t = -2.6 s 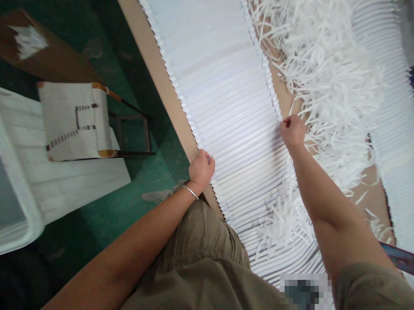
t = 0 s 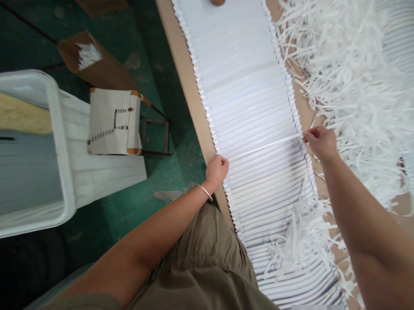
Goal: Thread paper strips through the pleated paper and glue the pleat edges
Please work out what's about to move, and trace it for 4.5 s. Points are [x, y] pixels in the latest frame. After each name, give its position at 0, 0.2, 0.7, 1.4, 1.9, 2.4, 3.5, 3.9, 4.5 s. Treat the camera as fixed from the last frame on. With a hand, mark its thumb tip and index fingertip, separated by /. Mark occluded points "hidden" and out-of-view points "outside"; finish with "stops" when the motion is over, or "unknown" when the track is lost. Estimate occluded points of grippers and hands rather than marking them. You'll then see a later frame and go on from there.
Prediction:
white paper strip: hidden hidden hidden hidden [265, 181] [252, 166] [262, 141] [260, 142] [258, 143]
left hand: [225, 161]/[226, 165] [225, 161]/[226, 165] [224, 161]/[225, 164] [221, 167]/[221, 166] [247, 186]/[253, 179] [223, 169]/[223, 175] [223, 156]/[223, 160] [223, 156]/[222, 160] [222, 156]/[222, 156]
right hand: [305, 134]/[305, 136] [302, 133]/[303, 135] [296, 131]/[297, 133] [306, 172]/[315, 182] [279, 188]/[278, 192] [281, 167]/[282, 171] [299, 129]/[300, 131] [295, 126]/[297, 127] [294, 127]/[296, 127]

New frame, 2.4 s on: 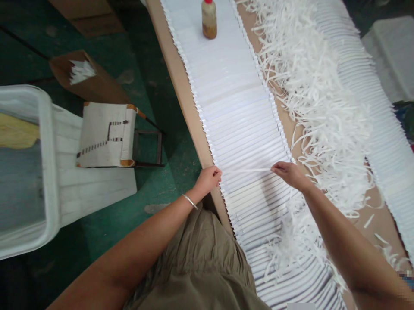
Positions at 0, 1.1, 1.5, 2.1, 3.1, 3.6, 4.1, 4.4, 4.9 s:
white paper strip: [246, 171] [253, 148] [251, 149] [250, 150] hidden hidden hidden hidden hidden
white paper strip: hidden hidden hidden hidden [237, 196] [219, 174] [243, 158] [244, 152] [244, 150]
left hand: [220, 174]/[221, 180] [219, 163]/[219, 167] [219, 163]/[219, 167] [219, 163]/[218, 164] [226, 197]/[229, 192] [215, 173]/[214, 176] [216, 163]/[215, 166] [217, 160]/[217, 163] [219, 158]/[217, 162]
right hand: [271, 170]/[273, 174] [283, 137]/[284, 138] [280, 135]/[281, 136] [279, 135]/[281, 135] [243, 202]/[242, 204] [224, 174]/[223, 177] [267, 156]/[270, 160] [267, 145]/[270, 147] [265, 141]/[267, 142]

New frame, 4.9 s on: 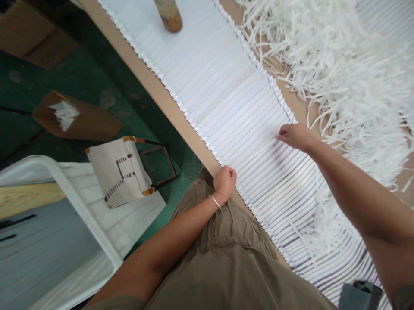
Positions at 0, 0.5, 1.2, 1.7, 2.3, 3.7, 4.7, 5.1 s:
white paper strip: hidden hidden hidden hidden hidden [247, 185] [262, 155] [264, 146]
small bunch of white paper strips: [328, 221] [328, 221] [328, 221] [328, 221] [314, 206] [300, 176] stops
left hand: [233, 172]/[232, 175] [233, 172]/[230, 172] [232, 172]/[229, 173] [225, 174]/[223, 172] [222, 172]/[221, 167] unknown
right hand: [277, 138]/[280, 138] [286, 125]/[288, 125] [286, 122]/[286, 123] [337, 158]/[342, 157] [320, 202]/[324, 194] [247, 190]/[248, 189] [293, 137]/[296, 140] [296, 124]/[297, 127]

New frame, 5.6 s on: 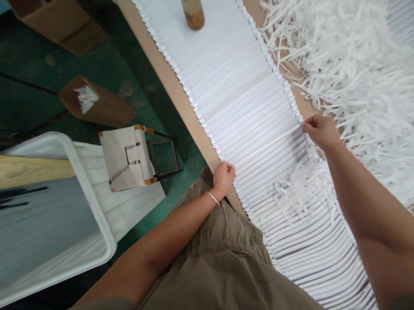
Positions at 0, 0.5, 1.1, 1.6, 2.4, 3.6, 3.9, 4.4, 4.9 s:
white paper strip: hidden hidden hidden [274, 175] [250, 174] [264, 141] [263, 140] [261, 140] hidden
left hand: [233, 167]/[232, 171] [232, 167]/[232, 170] [230, 169]/[231, 168] [265, 183]/[271, 180] [244, 176]/[241, 183] [230, 162]/[230, 166] [230, 162]/[230, 166] [230, 161]/[228, 163] [228, 167]/[229, 164]
right hand: [303, 126]/[304, 127] [297, 125]/[299, 126] [297, 129]/[297, 129] [275, 183]/[279, 185] [256, 177]/[251, 177] [298, 123]/[299, 123] [296, 119]/[298, 120] [294, 117]/[295, 118] [287, 142]/[292, 147]

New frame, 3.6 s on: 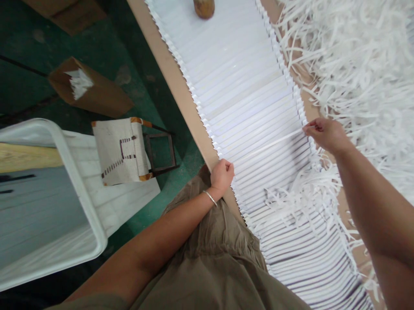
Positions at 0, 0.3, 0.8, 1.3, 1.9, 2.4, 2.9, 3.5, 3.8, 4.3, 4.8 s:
white paper strip: hidden hidden hidden hidden [276, 189] [264, 176] [266, 150] [267, 141] [265, 141] [261, 141] hidden
left hand: [231, 165]/[231, 170] [231, 165]/[230, 170] [230, 165]/[229, 167] [229, 171]/[230, 168] [267, 190]/[266, 194] [235, 180]/[233, 183] [227, 165]/[228, 169] [229, 161]/[227, 166] [228, 161]/[227, 166] [228, 161]/[225, 164] [225, 165]/[226, 164]
right hand: [304, 131]/[306, 131] [303, 127]/[304, 128] [300, 124]/[301, 125] [291, 150]/[297, 156] [285, 190]/[286, 195] [296, 174]/[299, 178] [304, 135]/[306, 139] [305, 124]/[306, 124] [302, 122]/[305, 123] [297, 120]/[298, 122] [293, 133]/[295, 137]

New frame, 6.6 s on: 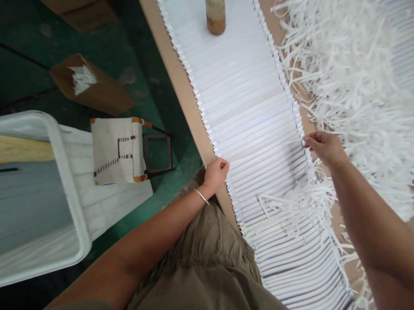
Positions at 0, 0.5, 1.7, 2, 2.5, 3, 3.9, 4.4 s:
white paper strip: hidden hidden hidden [265, 197] [255, 187] [255, 163] [258, 156] [265, 143]
left hand: [227, 165]/[227, 169] [228, 162]/[227, 166] [224, 164]/[225, 162] [248, 184]/[252, 182] [240, 186]/[237, 190] [228, 173]/[227, 178] [224, 164]/[221, 168] [225, 159]/[225, 162]
right hand: [304, 140]/[304, 142] [301, 131]/[302, 133] [296, 129]/[297, 130] [270, 189]/[277, 193] [273, 192]/[272, 195] [284, 158]/[280, 158] [288, 151]/[292, 155] [301, 129]/[301, 131]

